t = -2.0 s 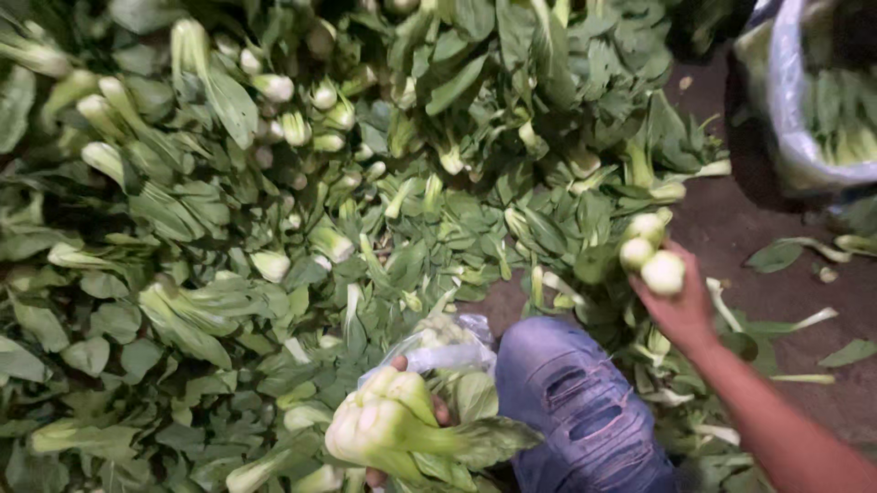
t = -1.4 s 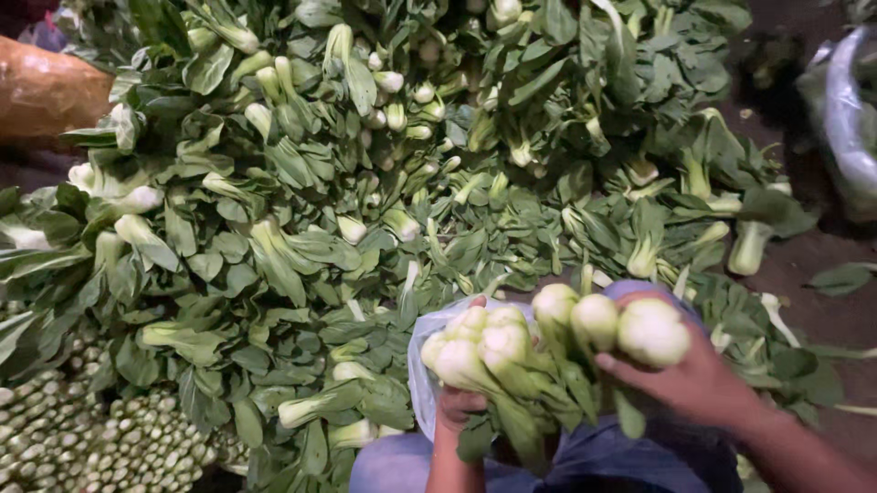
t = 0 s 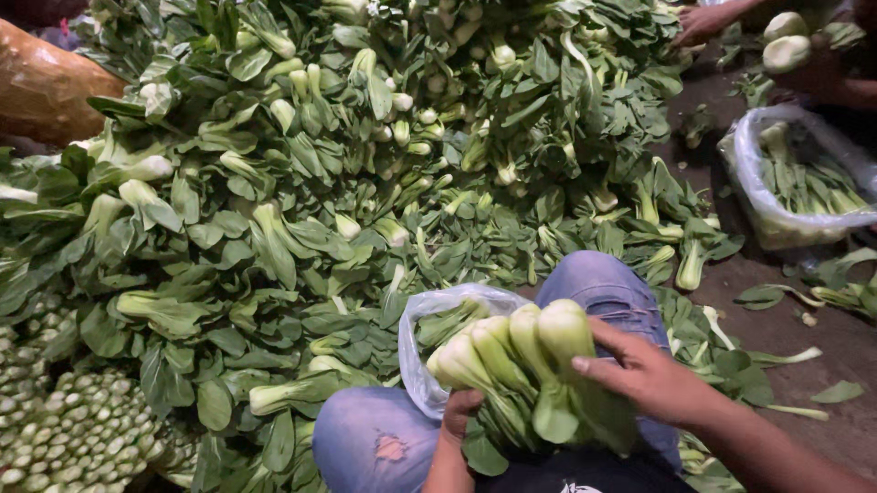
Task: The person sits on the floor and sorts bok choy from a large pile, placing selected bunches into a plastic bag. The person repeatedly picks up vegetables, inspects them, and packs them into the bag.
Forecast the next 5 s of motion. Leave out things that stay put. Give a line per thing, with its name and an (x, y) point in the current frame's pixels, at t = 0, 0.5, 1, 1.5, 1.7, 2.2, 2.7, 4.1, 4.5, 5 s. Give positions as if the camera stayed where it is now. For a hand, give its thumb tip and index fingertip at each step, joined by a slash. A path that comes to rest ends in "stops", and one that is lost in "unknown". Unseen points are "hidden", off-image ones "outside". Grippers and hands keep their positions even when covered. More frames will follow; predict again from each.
large bunch of bok choy: (528, 367) (515, 368) (505, 360) (437, 278) (447, 260) (474, 225) (477, 308) (446, 359) (439, 348) (455, 346)
clear plastic bag of bok choy: (452, 340) (452, 340) (452, 340) (452, 340) (452, 340) (452, 340) (450, 370) (463, 352) (457, 341) (460, 341)
left hand: (481, 396)/(501, 343) (484, 403)/(489, 347) (489, 404)/(488, 356) (441, 318)/(438, 288) (444, 305)/(432, 275) (447, 324)/(406, 287) (404, 383)/(404, 381) (396, 344)/(400, 343) (396, 339)/(398, 334) (408, 335)/(405, 329)
right hand: (580, 363)/(559, 323) (550, 370)/(572, 290) (531, 359)/(545, 290) (462, 358)/(501, 226) (460, 330)/(498, 209) (483, 280)/(497, 204) (506, 351)/(496, 292) (492, 375)/(425, 323) (421, 350)/(409, 321) (411, 353)/(408, 338)

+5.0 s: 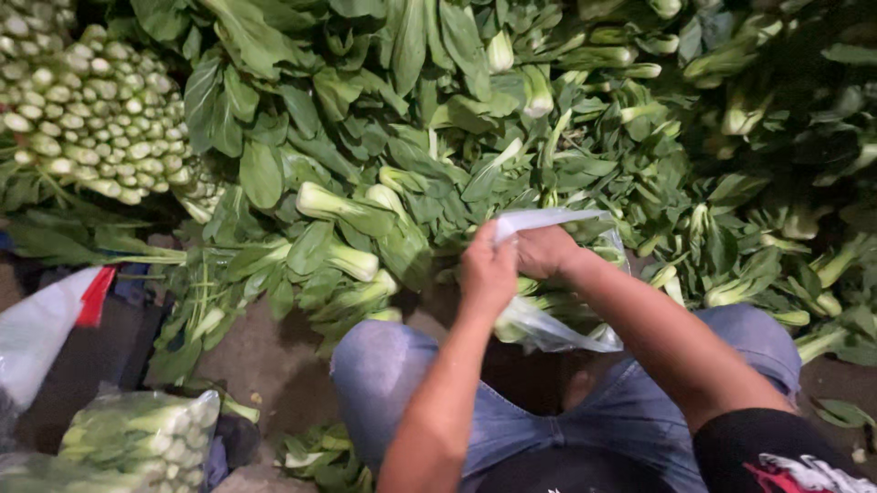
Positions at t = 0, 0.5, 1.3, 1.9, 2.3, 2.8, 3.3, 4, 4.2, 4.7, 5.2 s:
large bunch of bok choy: (548, 281) (536, 284) (528, 275) hidden hidden hidden hidden hidden hidden hidden hidden
clear plastic bag of bok choy: (559, 281) (558, 287) (558, 272) (570, 274) (564, 273) (544, 269) (528, 283) (550, 287) (548, 283) (556, 284) (568, 281)
left hand: (510, 239)/(509, 228) (492, 236)/(498, 237) (474, 235)/(479, 233) (479, 223)/(485, 217) (495, 252)/(466, 231) (561, 306)/(546, 278) (572, 318)/(557, 285) (562, 330)/(562, 297) (572, 325)/(567, 290) (507, 304)/(506, 274) (502, 199)/(503, 200)
right hand: (494, 253)/(496, 233) (500, 283)/(504, 234) (530, 237)/(526, 220) (473, 233)/(477, 212) (476, 245)/(473, 230) (548, 321)/(529, 304) (544, 334)/(531, 315) (526, 344)/(519, 324) (530, 345)/(525, 327) (522, 341)/(519, 322) (497, 246)/(509, 208)

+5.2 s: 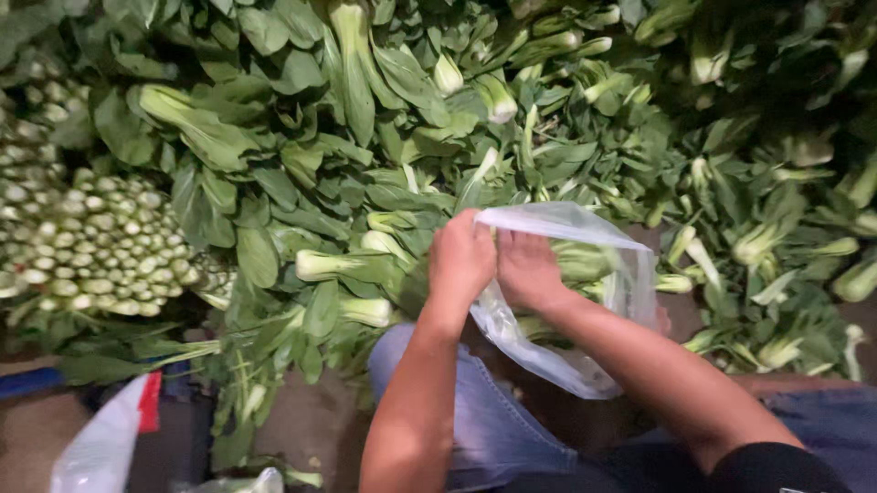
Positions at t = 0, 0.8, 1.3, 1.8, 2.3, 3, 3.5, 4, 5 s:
clear plastic bag of bok choy: (565, 288) (485, 305) (468, 316) (467, 310) (534, 312) (559, 299) (568, 295) (556, 299) (559, 293)
small bunch of bok choy: hidden hidden (746, 274) (662, 298) (796, 252) (530, 324) (529, 321) hidden hidden
left hand: (483, 218)/(485, 218) (393, 280)/(378, 249) (401, 338)/(371, 299) (401, 340)/(381, 302) (466, 368)/(460, 339) (491, 360)/(479, 333) (494, 356)/(485, 328) (498, 361)/(486, 328) (495, 252)/(493, 243)
right hand: (496, 261)/(497, 221) (762, 190)/(760, 174) (736, 294)/(773, 278) (661, 274)/(698, 292) (792, 267)/(790, 224) (521, 347)/(503, 317) (509, 324)/(498, 303) (505, 342)/(491, 320) (479, 273)/(489, 271)

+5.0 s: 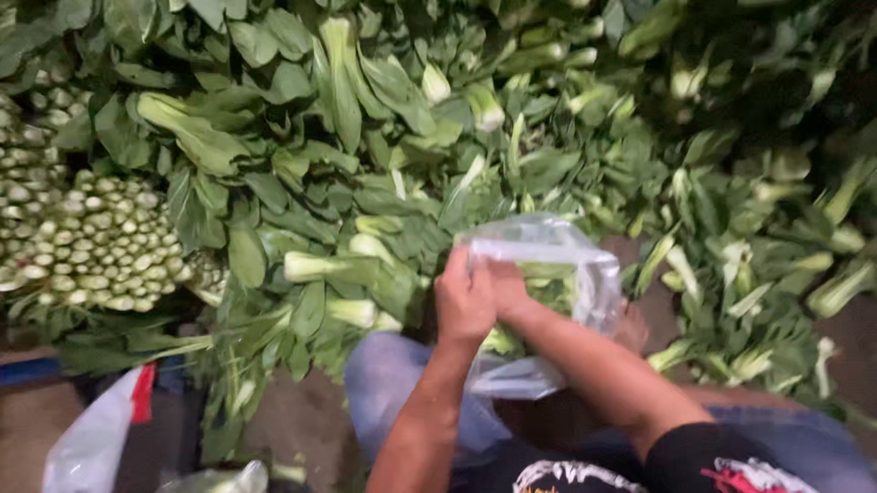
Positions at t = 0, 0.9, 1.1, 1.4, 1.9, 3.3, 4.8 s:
clear plastic bag of bok choy: (537, 301) (511, 307) (490, 316) (501, 322) (505, 307) (663, 274) (663, 274)
bunch of white-stemmed bok choy: hidden hidden hidden hidden hidden (589, 251) (660, 235)
left hand: (473, 260)/(472, 251) (432, 365)/(438, 355) (361, 297)/(371, 287) (430, 226)/(439, 224) (437, 287)/(438, 287) (595, 262)/(595, 238) (667, 255)/(688, 222)
right hand: (461, 279)/(472, 277) (556, 223)/(553, 215) (576, 306)/(563, 295) (521, 429)/(510, 411) (594, 148)/(604, 151) (635, 284)/(649, 249) (718, 283)/(731, 238)

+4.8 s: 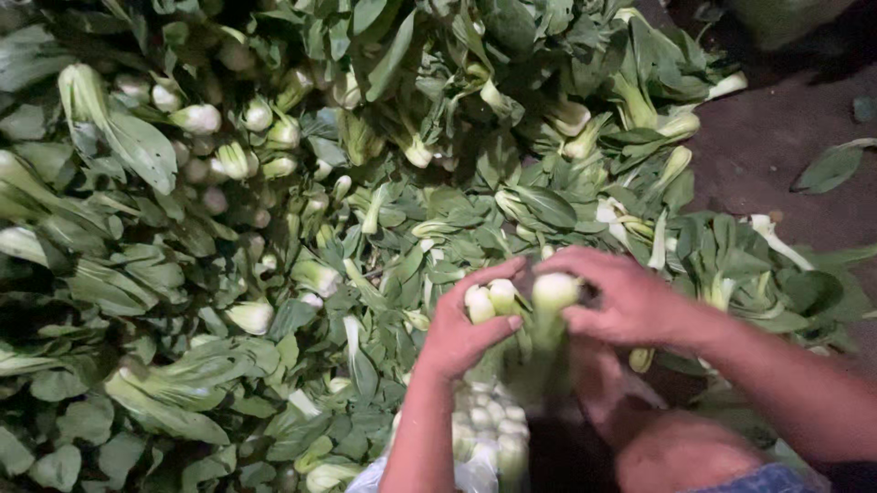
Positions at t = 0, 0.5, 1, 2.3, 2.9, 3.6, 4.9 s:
bunch of white-stemmed bok choy: (493, 308) (509, 313) (483, 309) (482, 365) (452, 352) (465, 353) (416, 352)
left hand: (512, 324)/(507, 272) (510, 325)/(508, 264) (461, 315)/(462, 272) (440, 350)/(461, 299) (420, 366)/(437, 288) (439, 372)/(424, 308) (412, 382)/(388, 296)
right hand: (574, 310)/(548, 261) (550, 287)/(522, 257) (612, 106)/(660, 77) (618, 139)/(628, 143) (576, 226)/(572, 175) (482, 323)/(470, 285) (587, 241)/(575, 183)

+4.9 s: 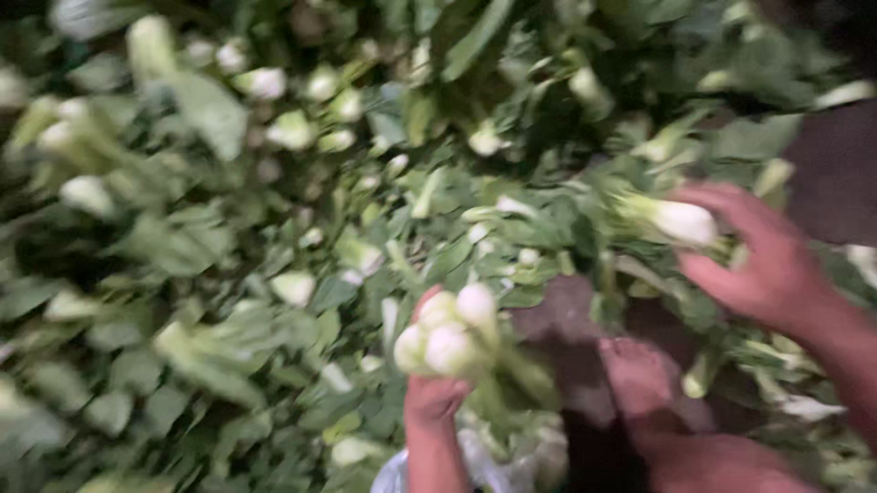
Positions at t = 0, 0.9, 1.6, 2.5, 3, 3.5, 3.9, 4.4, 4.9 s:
bunch of white-stemmed bok choy: (469, 349) (488, 352) (449, 401) (446, 406) (448, 392) (458, 374) (481, 343) (509, 328) (458, 353)
left hand: (466, 381)/(441, 286) (499, 375)/(465, 325) (438, 439)/(459, 358) (441, 443)/(424, 337) (453, 426)/(435, 318) (461, 408)/(441, 306) (505, 376)/(430, 283) (539, 369)/(475, 304) (446, 364)/(463, 330)
right hand: (673, 255)/(669, 189) (512, 323)/(505, 277) (595, 230)/(603, 196) (552, 278)/(566, 231) (671, 146)/(656, 134) (702, 214)/(707, 173) (561, 319)/(574, 242) (546, 322)/(557, 257) (583, 184)/(602, 169)

